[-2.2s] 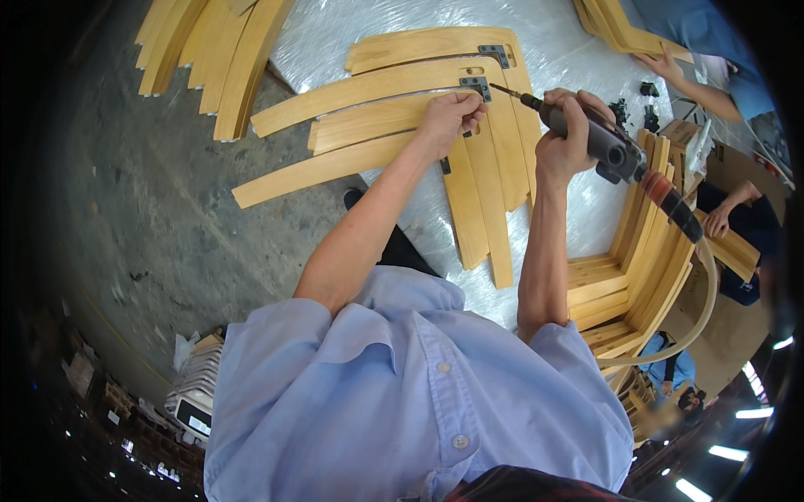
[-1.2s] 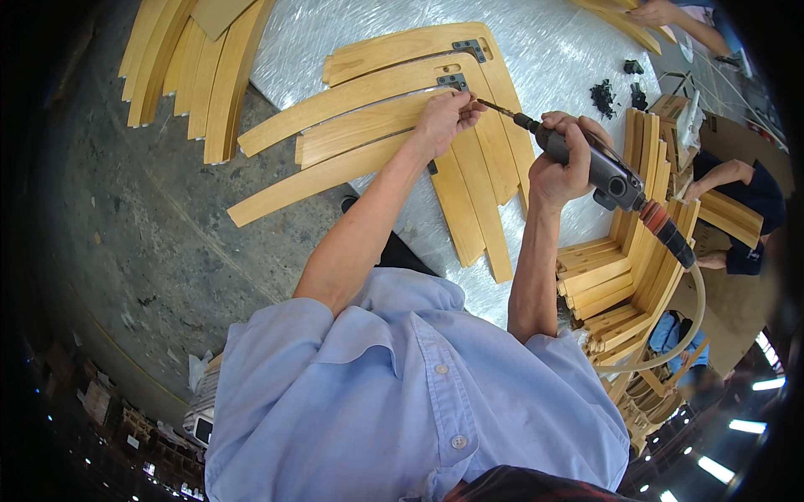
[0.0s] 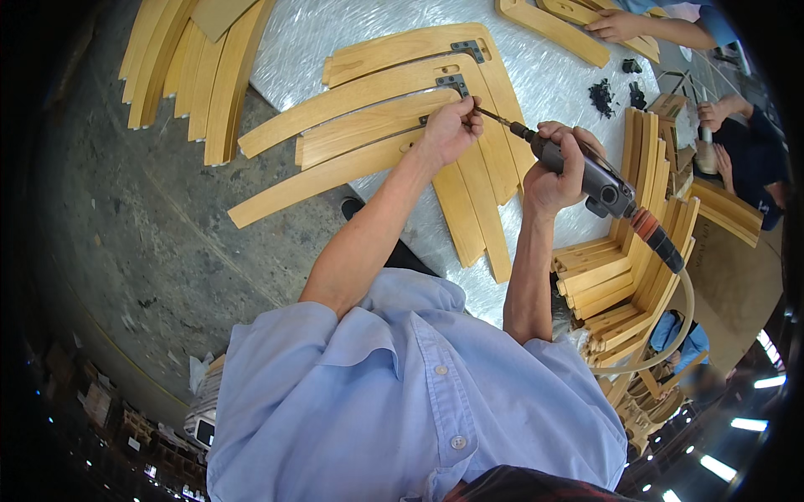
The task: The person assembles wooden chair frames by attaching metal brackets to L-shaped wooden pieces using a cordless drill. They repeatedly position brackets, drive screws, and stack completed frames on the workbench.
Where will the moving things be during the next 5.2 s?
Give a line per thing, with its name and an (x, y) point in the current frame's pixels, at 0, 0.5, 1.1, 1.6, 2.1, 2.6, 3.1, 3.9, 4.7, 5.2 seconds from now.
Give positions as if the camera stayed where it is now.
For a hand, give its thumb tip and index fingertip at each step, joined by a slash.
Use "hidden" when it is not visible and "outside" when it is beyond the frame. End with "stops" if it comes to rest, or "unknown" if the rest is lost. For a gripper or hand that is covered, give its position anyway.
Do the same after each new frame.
gray and orange power screwdriver with air hose: (594, 179) (588, 186) (563, 156) (557, 144) (555, 77) (554, 103) (564, 192) (523, 177) (505, 126) (504, 124)
left hand: (469, 97)/(479, 102) (472, 94)/(482, 101) (464, 92)/(475, 94) (465, 88)/(476, 92) (473, 126)/(478, 124) (450, 125)/(458, 127) (438, 124)/(446, 126) (432, 123)/(440, 120) (427, 148)/(437, 147) (417, 136)/(425, 143)
right hand: (565, 138)/(580, 132) (565, 143)/(583, 138) (529, 115)/(546, 109) (523, 104)/(539, 99) (503, 56)/(511, 52) (508, 75)/(526, 67) (522, 153)/(541, 142) (476, 141)/(493, 130) (453, 106)/(467, 95) (457, 107)/(469, 97)

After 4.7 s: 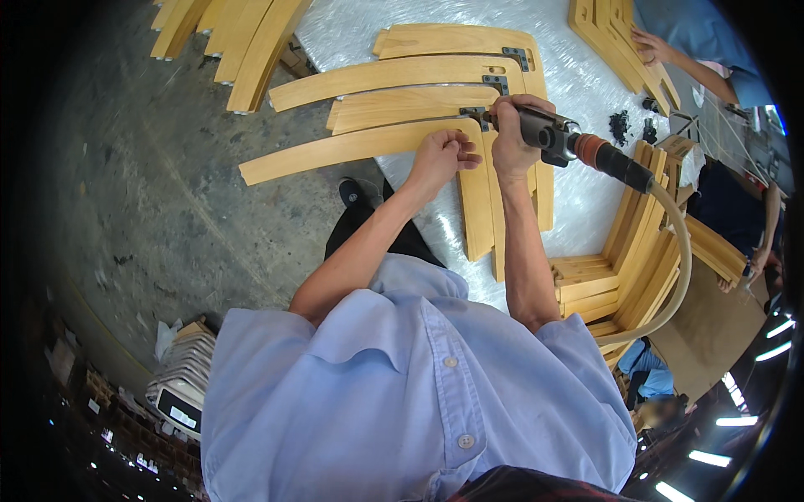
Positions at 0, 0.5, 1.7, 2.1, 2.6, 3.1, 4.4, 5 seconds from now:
gray and orange power screwdriver with air hose: (548, 133) (547, 131) (572, 204) (565, 190) (555, 149) (565, 125) (513, 451) (539, 437)
left hand: (459, 139)/(467, 140) (453, 125)/(458, 133) (484, 122)/(493, 124) (482, 120)/(492, 122) (480, 133)/(489, 135) (393, 184)/(402, 178) (520, 325)/(520, 319) (540, 335)/(539, 330)
right hand: (504, 104)/(519, 98) (506, 106)/(520, 99) (543, 158)/(559, 156) (538, 150)/(556, 146) (520, 117)/(534, 113) (526, 101)/(536, 97) (526, 443)/(528, 445) (551, 431)/(555, 432)

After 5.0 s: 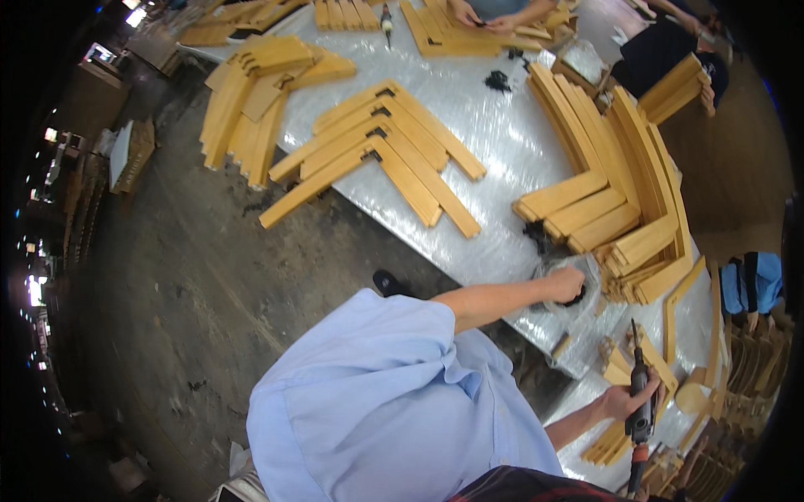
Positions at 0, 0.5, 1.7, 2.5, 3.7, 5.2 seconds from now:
gray and orange power screwdriver with air hose: (641, 402) (644, 355) (446, 137) (416, 120) (389, 100) (403, 129)
left hand: (576, 291)/(573, 289) (541, 196)/(541, 201) (379, 153)/(386, 157) (388, 137)/(393, 138) (386, 161)/(389, 165) (377, 163)/(385, 161)
right hand: (653, 381)/(659, 380) (654, 323)/(662, 323) (426, 124)/(432, 113) (393, 115)/(401, 106) (366, 103)/(369, 96) (381, 129)/(388, 119)

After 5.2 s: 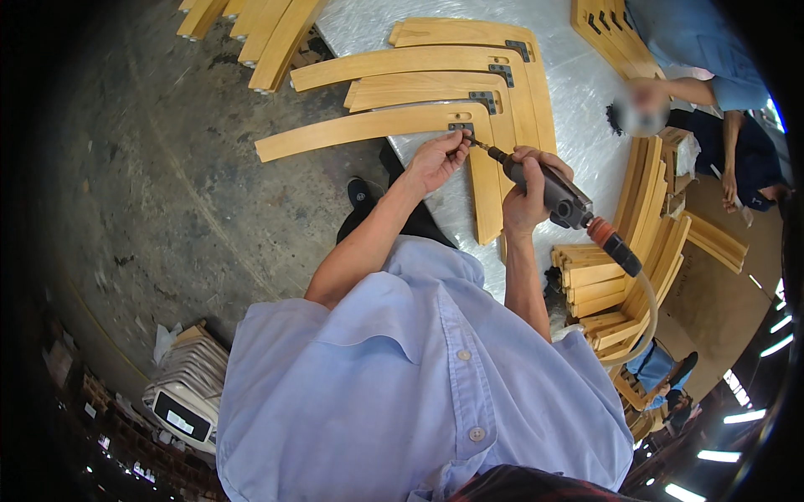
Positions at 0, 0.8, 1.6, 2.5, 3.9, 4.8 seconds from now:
gray and orange power screwdriver with air hose: (559, 196) (534, 174) (511, 141) (560, 202) (539, 171) (540, 133)
left hand: (456, 131)/(467, 134) (453, 131)/(462, 136) (440, 151)/(444, 153) (459, 132)/(466, 133) (462, 133)/(469, 134) (441, 155)/(446, 163)
right hand: (529, 159)/(546, 154) (497, 140)/(514, 135) (471, 118)/(482, 113) (531, 166)/(547, 163) (506, 136)/(522, 132) (501, 112)/(518, 106)

